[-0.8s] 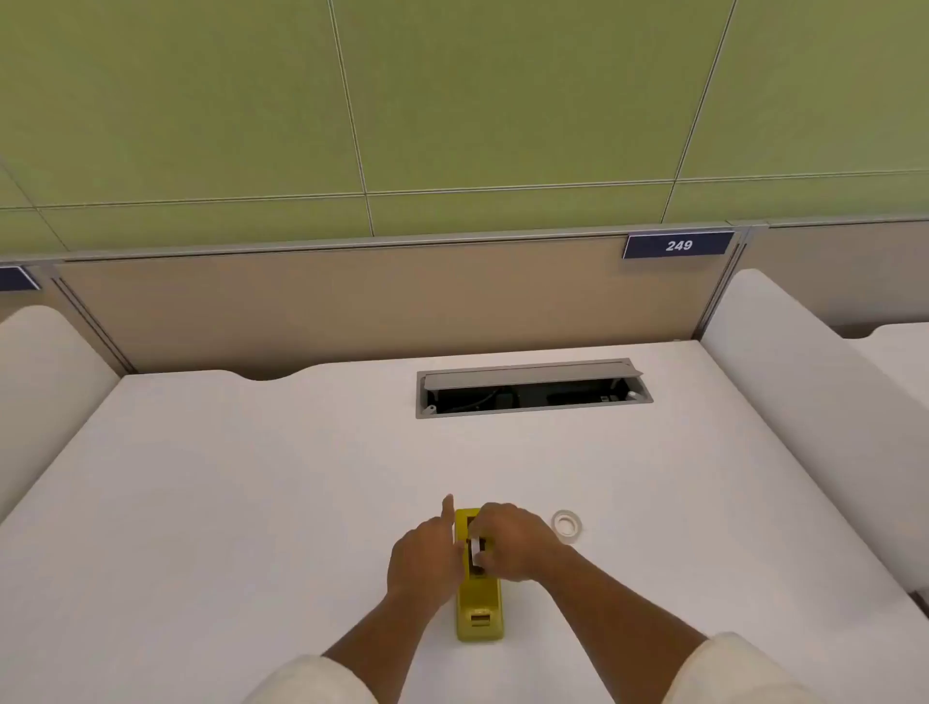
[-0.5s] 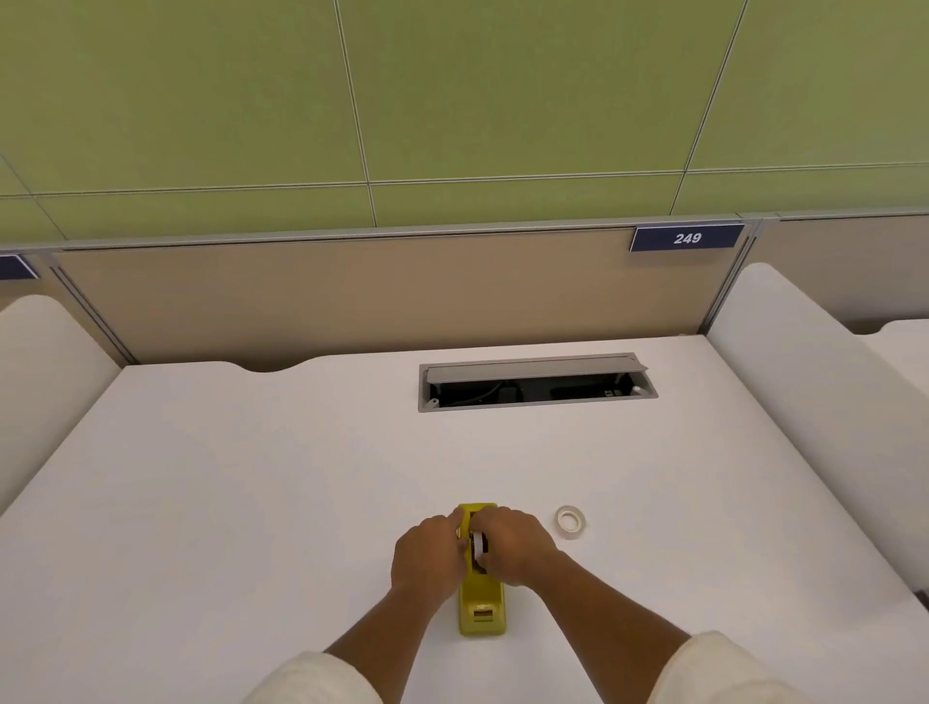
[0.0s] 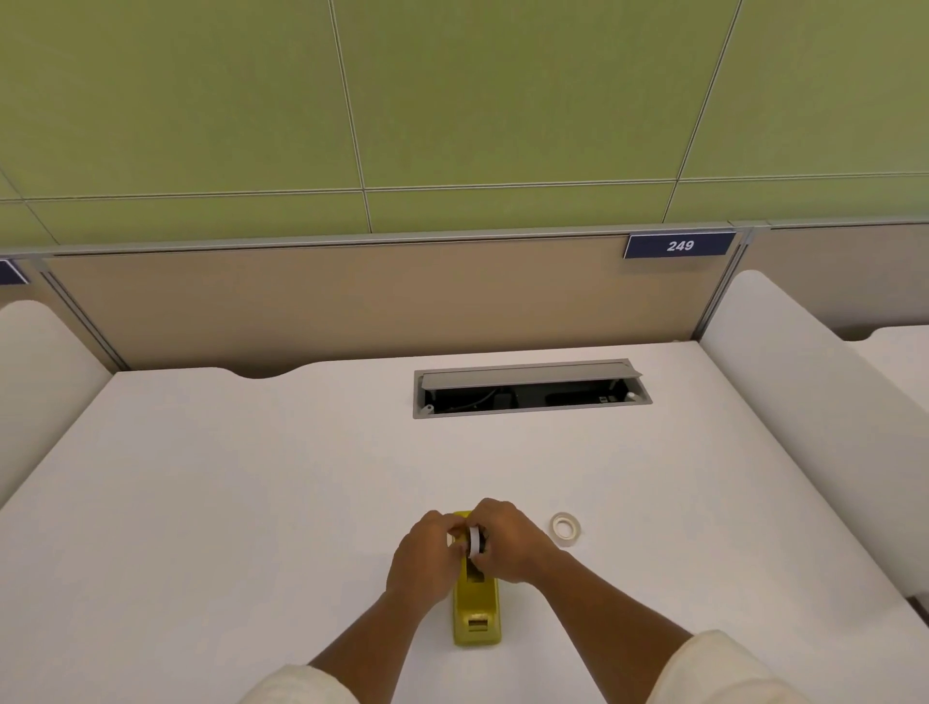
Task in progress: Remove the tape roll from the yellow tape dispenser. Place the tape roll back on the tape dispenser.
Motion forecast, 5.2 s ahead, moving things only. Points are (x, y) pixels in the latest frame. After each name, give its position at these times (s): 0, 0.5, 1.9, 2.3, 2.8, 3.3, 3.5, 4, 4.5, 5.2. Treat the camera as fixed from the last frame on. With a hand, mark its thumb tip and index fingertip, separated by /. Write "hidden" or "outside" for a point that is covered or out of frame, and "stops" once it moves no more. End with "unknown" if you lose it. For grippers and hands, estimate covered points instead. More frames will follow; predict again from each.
small white tape roll: (475, 540) (486, 515) (508, 487) (526, 495) (539, 525) hidden hidden hidden (529, 535) (529, 535)
small white tape roll: (563, 528) (563, 528) (563, 528) (563, 528) (563, 528) (572, 525) (573, 525) (561, 491) (549, 474) (492, 500)
black tape spindle: (480, 541) (480, 514) hidden (537, 502) (567, 496) (597, 488) (601, 490) (587, 482) (554, 475) (493, 498)
left hand: (464, 539)/(470, 521) (477, 518)/(483, 508) (508, 484)/(510, 481) (533, 491)/(520, 480) (540, 537)/(536, 508) (575, 547)/(569, 503) (573, 540)/(570, 507) (566, 506)/(559, 475) (550, 489)/(548, 459) (497, 517)/(492, 479)
right hand: (474, 549)/(466, 534) (478, 526)/(480, 501) (511, 496)/(509, 480) (539, 510)/(538, 498) (576, 504)/(572, 490) (604, 494)/(603, 481) (610, 497)/(609, 483) (599, 491)/(594, 475) (562, 485)/(556, 467) (499, 506)/(496, 490)

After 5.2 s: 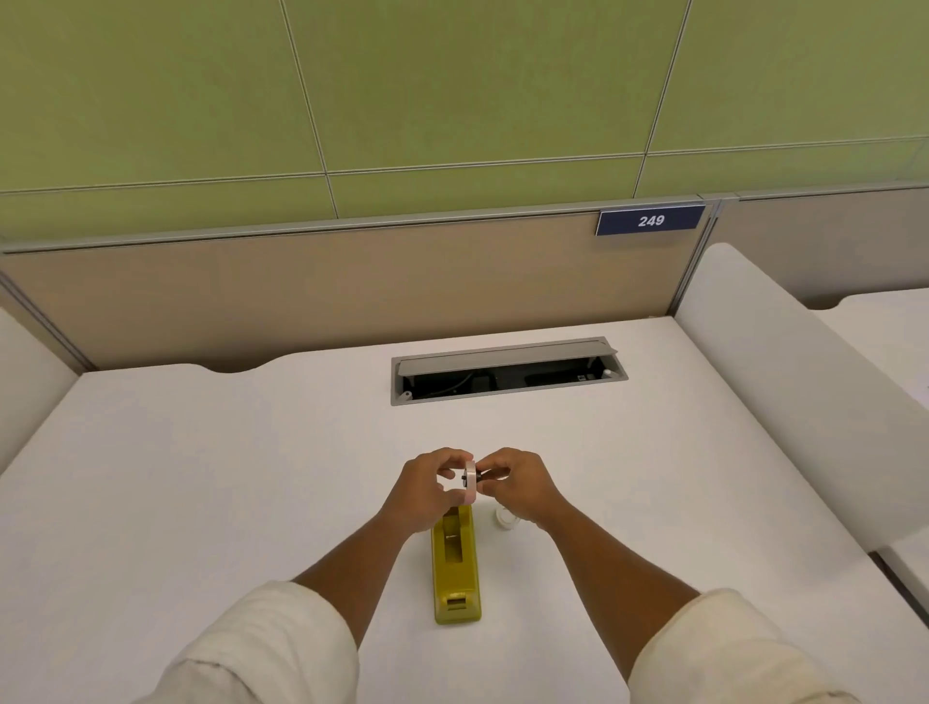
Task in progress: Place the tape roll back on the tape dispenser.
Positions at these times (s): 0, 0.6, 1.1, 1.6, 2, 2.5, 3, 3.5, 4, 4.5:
small white tape roll: (470, 480) (458, 516) (454, 522) (456, 529) stops
black tape spindle: (473, 479) (464, 513) (460, 521) (461, 527) stops
left hand: (476, 497)/(472, 460) (463, 540)/(458, 497) (459, 545)/(455, 502) (463, 550)/(459, 506) (464, 557)/(458, 512) (463, 560)/(454, 503) (449, 557)/(446, 499) (450, 556)/(446, 499) (451, 554)/(444, 509) (448, 553)/(442, 509)
right hand: (479, 487)/(475, 472) (463, 524)/(464, 507) (463, 530)/(461, 517) (464, 534)/(464, 522) (464, 539)/(459, 524) (453, 531)/(451, 531) (457, 556)/(455, 558) (460, 583)/(457, 576) (461, 609)/(461, 601) (459, 614)/(468, 606)

